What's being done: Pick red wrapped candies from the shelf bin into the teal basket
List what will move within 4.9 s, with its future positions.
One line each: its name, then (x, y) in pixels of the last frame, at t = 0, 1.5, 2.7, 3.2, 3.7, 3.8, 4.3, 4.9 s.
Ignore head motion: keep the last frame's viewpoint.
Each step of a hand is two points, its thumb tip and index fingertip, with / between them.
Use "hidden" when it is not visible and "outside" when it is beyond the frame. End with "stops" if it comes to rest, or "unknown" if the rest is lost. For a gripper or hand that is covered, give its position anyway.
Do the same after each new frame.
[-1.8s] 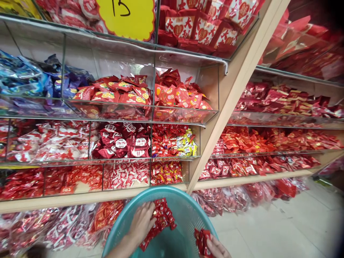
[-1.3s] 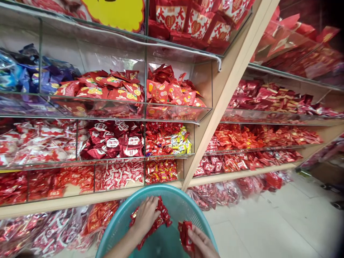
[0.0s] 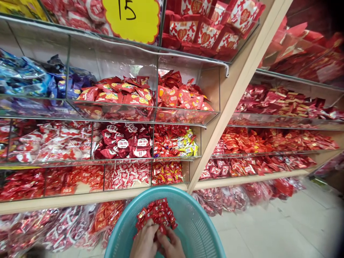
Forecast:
bunch of red wrapped candies: (161, 229) (166, 204) hidden hidden hidden hidden hidden hidden
red wrapped candy: hidden hidden hidden hidden hidden hidden (169, 135) (159, 200)
left hand: (155, 239)/(160, 233) (149, 212)/(149, 208) (152, 203)/(154, 196) (138, 211)/(141, 207) (133, 219)/(137, 214) (134, 220)/(139, 215) (131, 222)/(135, 217) (123, 227)/(122, 215)
right hand: (160, 230)/(157, 226) (163, 196)/(165, 196) (168, 195)/(164, 192) (168, 134)/(170, 134) (167, 134)/(170, 134) (164, 136)/(168, 135) (165, 135)/(169, 135) (161, 205)/(159, 199)

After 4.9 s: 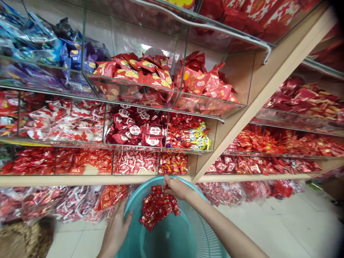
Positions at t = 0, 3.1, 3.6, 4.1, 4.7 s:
red wrapped candy: hidden (185, 128) (176, 132) (189, 134) (167, 188)
right hand: (167, 192)/(166, 186) (183, 131)/(182, 128) (174, 135)/(174, 133) (188, 137)/(184, 131) (168, 191)/(167, 191)

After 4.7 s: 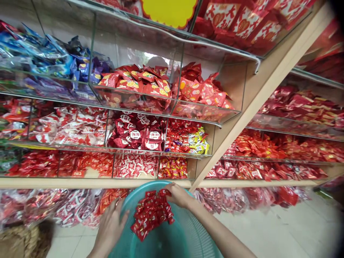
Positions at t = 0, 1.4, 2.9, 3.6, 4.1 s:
left hand: (125, 208)/(123, 199) (151, 194)/(155, 190) (135, 192)/(138, 191) (133, 196)/(135, 189) (131, 196)/(134, 189)
right hand: (167, 196)/(166, 195) (174, 201)/(168, 195) (154, 195)/(151, 191) (168, 161)/(166, 160) (166, 141)/(171, 138)

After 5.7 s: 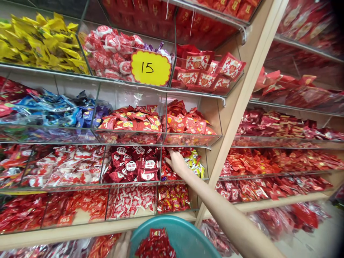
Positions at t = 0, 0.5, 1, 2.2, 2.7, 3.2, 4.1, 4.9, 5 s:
small handful of red wrapped candies: hidden hidden (174, 156) (172, 235) (182, 243) (194, 250) (180, 247) (191, 248) (192, 250)
right hand: (166, 158)/(166, 151) (164, 158)/(165, 151) (171, 158)/(172, 155) (173, 229)/(172, 233) (183, 234)/(183, 238) (195, 242)/(195, 245) (178, 243)/(178, 249) (192, 242)/(194, 246) (192, 244)/(194, 249)

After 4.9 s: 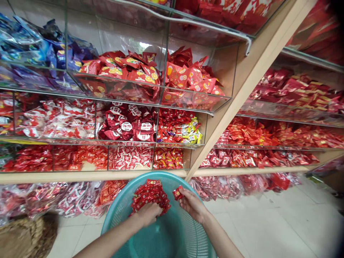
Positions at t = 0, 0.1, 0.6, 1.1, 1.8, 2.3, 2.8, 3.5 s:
small handful of red wrapped candies: (178, 193) (178, 194) (174, 202) (165, 197) hidden hidden hidden hidden
left hand: (153, 220)/(157, 221) (154, 218)/(158, 219) (152, 217)/(158, 214) (165, 202)/(166, 198) (135, 234)/(144, 228) (141, 227)/(146, 227) (137, 224)/(144, 221) (127, 223)/(130, 224)
right hand: (179, 189)/(180, 192) (179, 190)/(181, 193) (173, 198)/(175, 200) (163, 198)/(164, 200) (159, 210)/(162, 208) (156, 223)/(153, 220) (155, 222)/(151, 219) (139, 233)/(137, 228)

